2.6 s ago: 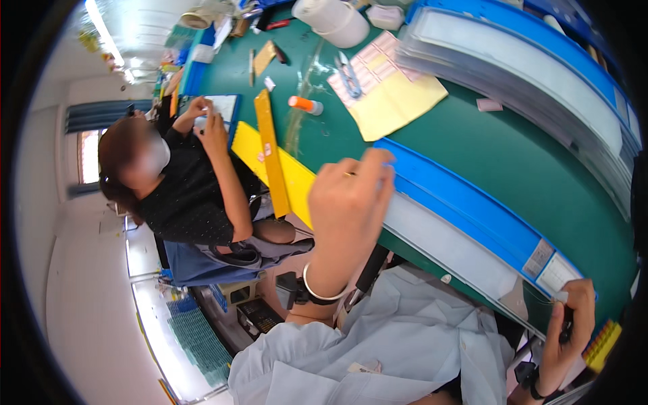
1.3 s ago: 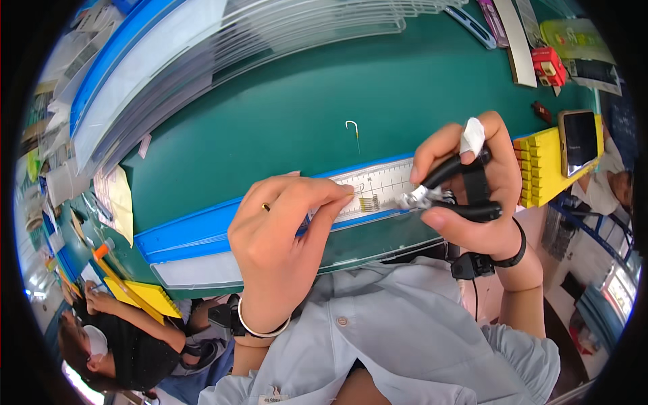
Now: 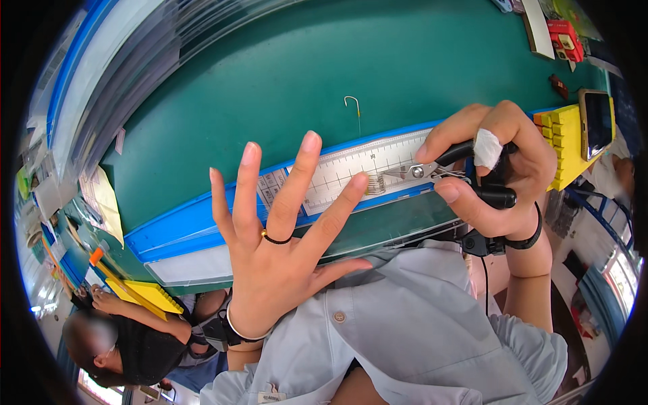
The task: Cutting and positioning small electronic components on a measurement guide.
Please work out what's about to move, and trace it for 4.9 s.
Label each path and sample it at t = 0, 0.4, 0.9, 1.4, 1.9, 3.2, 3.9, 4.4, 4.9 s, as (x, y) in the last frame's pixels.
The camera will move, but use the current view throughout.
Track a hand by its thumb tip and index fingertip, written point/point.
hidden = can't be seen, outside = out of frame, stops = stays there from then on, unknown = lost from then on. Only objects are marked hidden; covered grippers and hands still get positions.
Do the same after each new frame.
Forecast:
black-handled pliers: (448, 174) (447, 176) (444, 175) (449, 174) (448, 171) (503, 161) (502, 158) (505, 158) (500, 161)
small metal hook with yellow wrap: (356, 103) (356, 103) (356, 103) (356, 103) (356, 103) (431, 155) (431, 155) (441, 159) hidden
left hand: (365, 262)/(352, 185) (363, 261)/(351, 186) (361, 257)/(345, 185) (360, 253)/(346, 185) (359, 253)/(350, 184) (393, 156)/(395, 152) (400, 164)/(397, 163) (421, 194)/(408, 156) (414, 249)/(403, 169)
right hand: (440, 181)/(488, 160) (442, 177)/(488, 167) (434, 180)/(484, 162) (436, 177)/(487, 161) (440, 173)/(486, 154) (514, 165)/(529, 133) (520, 166)/(530, 130) (530, 163)/(536, 138) (508, 141)/(535, 149)

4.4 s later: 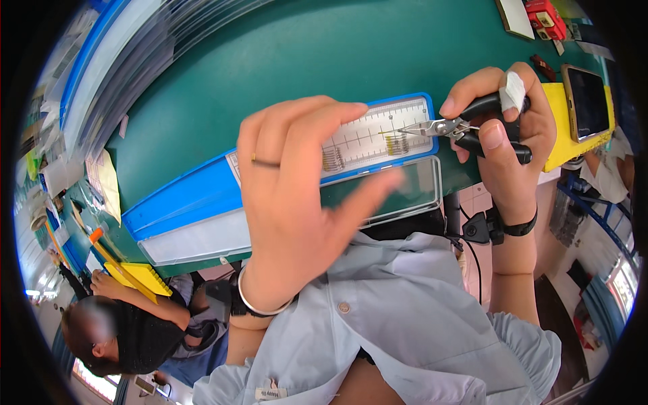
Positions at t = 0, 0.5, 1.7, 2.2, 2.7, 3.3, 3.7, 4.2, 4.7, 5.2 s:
black-handled pliers: (468, 129) (466, 136) (450, 137) (450, 140) (453, 140) (449, 141) (456, 140) (454, 154) (454, 150) (453, 145)
left hand: (383, 172)/(362, 131) (388, 236)/(372, 151) (369, 229)/(361, 160) (371, 230)/(363, 158) (372, 230)/(368, 162) (366, 228)/(359, 161) stops
right hand: (490, 125)/(507, 109) (473, 113)/(506, 121) (449, 129)/(492, 121) (450, 137)/(495, 123) (458, 128)/(499, 125) (446, 137)/(491, 124) (457, 133)/(499, 124) (455, 140)/(496, 134) (455, 136)/(497, 133) (456, 130)/(497, 129)

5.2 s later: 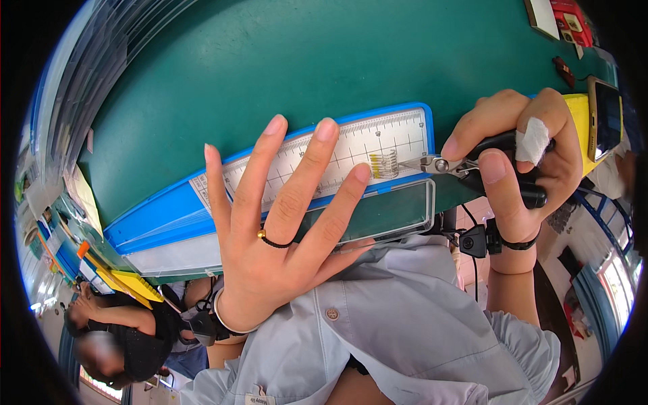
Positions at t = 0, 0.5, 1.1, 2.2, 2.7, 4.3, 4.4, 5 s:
right hand: (479, 151)/(525, 152) (481, 146)/(525, 146) (486, 144)/(530, 144) (475, 161)/(527, 148) (474, 150)/(523, 139) (480, 168)/(525, 140) (482, 171)/(525, 139) (474, 183)/(520, 139)

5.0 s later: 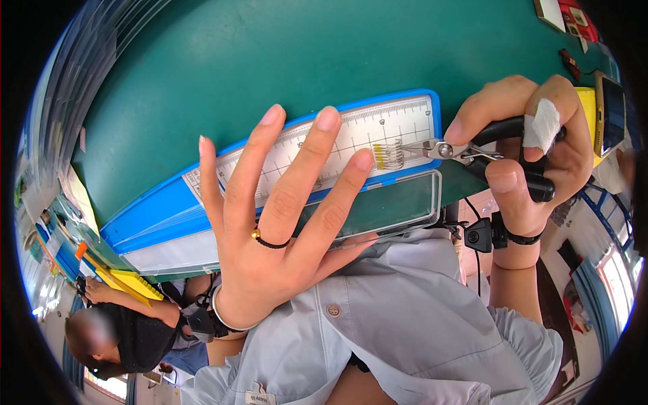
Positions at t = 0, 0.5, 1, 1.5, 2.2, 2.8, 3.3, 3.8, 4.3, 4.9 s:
black-handled pliers: (476, 154) (481, 156) (482, 160) (482, 164) (478, 165) (478, 167) stops
right hand: (491, 177)/(532, 131) (496, 164)/(539, 133) (475, 181)/(527, 135) (497, 194)/(538, 138) (480, 179)/(533, 146) (472, 190)/(532, 150) (471, 209)/(534, 151) (481, 195)/(538, 147) (475, 219)/(533, 151) (478, 222)/(534, 152)

